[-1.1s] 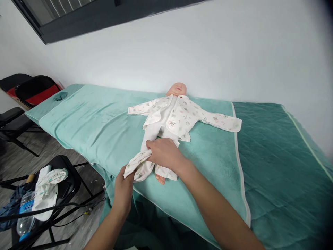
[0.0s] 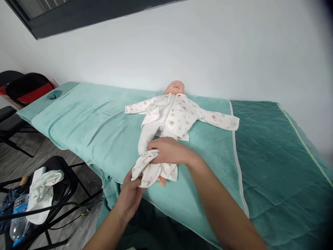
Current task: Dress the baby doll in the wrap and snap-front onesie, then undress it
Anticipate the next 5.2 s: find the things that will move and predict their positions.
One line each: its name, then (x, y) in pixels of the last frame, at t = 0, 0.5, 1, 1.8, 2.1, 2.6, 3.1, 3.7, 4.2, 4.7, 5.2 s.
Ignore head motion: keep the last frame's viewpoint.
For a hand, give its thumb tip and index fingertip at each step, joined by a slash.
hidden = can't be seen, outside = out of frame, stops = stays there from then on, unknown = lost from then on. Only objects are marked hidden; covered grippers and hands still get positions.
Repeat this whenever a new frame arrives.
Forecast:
white printed baby pants: (152, 168) (151, 164) (149, 162) (150, 163) (149, 163) (148, 163) (149, 161) (153, 158) stops
white printed snap-front baby top: (173, 115) (173, 115) (173, 115) (173, 115) (173, 115) (173, 115) (173, 115) (173, 115) (170, 108) (165, 104) (163, 103)
left hand: (146, 179)/(144, 160) (145, 169)/(140, 153) (145, 169)/(137, 150) (146, 165)/(136, 151) (144, 171)/(138, 151) (143, 168)/(137, 151) (140, 160)/(139, 152) (131, 145)/(131, 137) (159, 124)/(164, 109) (157, 123)/(161, 112) (135, 103)/(137, 107)
right hand: (152, 160)/(156, 157) (151, 158)/(148, 157) (148, 153)/(151, 154) (142, 167)/(148, 160) (147, 157)/(152, 159) (146, 163)/(149, 158) (149, 160)/(152, 156) (165, 127)/(168, 128) (167, 126)/(168, 124) (169, 122)/(168, 122) (179, 118)/(182, 121)

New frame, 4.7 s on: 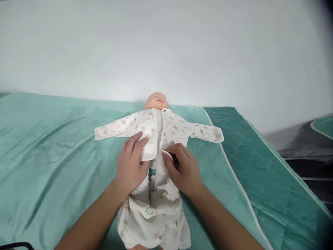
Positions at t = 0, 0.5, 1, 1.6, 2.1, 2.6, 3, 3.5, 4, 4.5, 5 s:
white printed baby pants: (153, 221) (153, 221) (153, 221) (153, 221) (156, 226) (154, 226) (155, 208) (155, 186) (154, 183) (149, 177) (150, 182)
left hand: (148, 155)/(151, 140) (110, 131)/(114, 134) (103, 132)/(99, 131) (134, 153)/(137, 147) (151, 222)/(151, 221) (155, 227)/(154, 224) (145, 186)/(141, 179) (134, 149)/(128, 144) (127, 139)/(127, 136) (125, 136)/(123, 137) (133, 144)/(131, 144)
right hand: (166, 154)/(164, 154) (179, 149)/(181, 151) (203, 146)/(206, 142) (207, 167)/(205, 161) (172, 206)/(171, 198) (165, 219)/(168, 207) (184, 171)/(192, 188) (181, 127)/(187, 140) (175, 152)/(176, 148) (170, 139)/(173, 140) (174, 154)/(175, 148)

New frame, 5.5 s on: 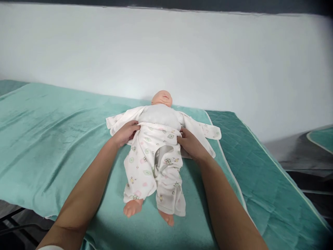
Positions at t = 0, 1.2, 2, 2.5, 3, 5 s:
white printed baby pants: (155, 165) (156, 162) (155, 160) (158, 157) stops
left hand: (143, 129)/(142, 126) (145, 123)/(148, 121) (147, 114)/(143, 118) (150, 111)/(146, 115) (149, 109)/(145, 112) (164, 111)/(162, 111)
right hand: (173, 139)/(173, 134) (177, 127)/(178, 126) (168, 125)/(176, 132) (176, 113)/(179, 122) (176, 116)/(173, 120) (167, 116)/(168, 115)

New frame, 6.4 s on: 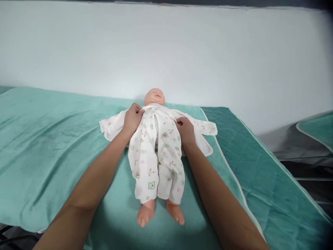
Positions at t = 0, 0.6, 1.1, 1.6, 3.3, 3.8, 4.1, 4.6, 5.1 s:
white printed baby pants: (156, 153) (157, 153) (160, 152) (163, 155) (160, 156) (162, 161) (160, 161) (160, 161) (159, 158)
left hand: (143, 111)/(141, 111) (137, 130)/(138, 127) unknown
right hand: (173, 120)/(177, 127) (173, 126)/(174, 127) (173, 123)/(169, 124) (174, 123)/(169, 124) (171, 125)/(168, 127) (169, 128)/(167, 126) (169, 127)/(168, 124) (174, 123)/(171, 124) (175, 124)/(171, 124)

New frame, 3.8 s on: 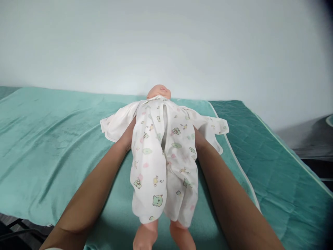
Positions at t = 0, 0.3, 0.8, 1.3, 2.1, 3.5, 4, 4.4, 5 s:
baby doll: (163, 131) (163, 130) (164, 129) (161, 131) (154, 133) stops
white printed baby pants: (164, 161) (163, 161) (163, 161) (162, 157) (158, 158) (156, 158) (152, 159) (151, 177) (153, 168)
right hand: (172, 125)/(171, 123) (173, 124)/(171, 121) (178, 119)/(174, 121) (180, 121)/(175, 121) (164, 108)/(167, 110) (186, 160)/(182, 147) (153, 210)/(146, 209) outside (179, 247)/outside

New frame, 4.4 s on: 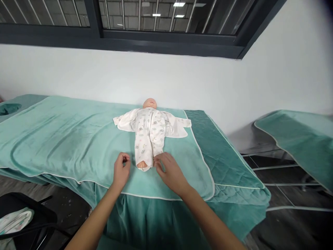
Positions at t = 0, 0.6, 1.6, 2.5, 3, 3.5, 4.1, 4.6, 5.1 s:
left hand: (129, 161)/(130, 159) (148, 166)/(153, 159) (163, 163)/(163, 161) (139, 137)/(142, 133) (145, 131)/(145, 129) (137, 135)/(138, 138) (125, 129)/(122, 130) (124, 130)/(123, 130) (133, 126)/(131, 132)
right hand: (159, 164)/(155, 162) (162, 160)/(162, 161) (168, 162)/(165, 161) (163, 138)/(160, 136) (158, 139)/(157, 139) (167, 138)/(164, 141) (180, 127)/(183, 130) (162, 106)/(163, 111) (159, 110)/(158, 114)

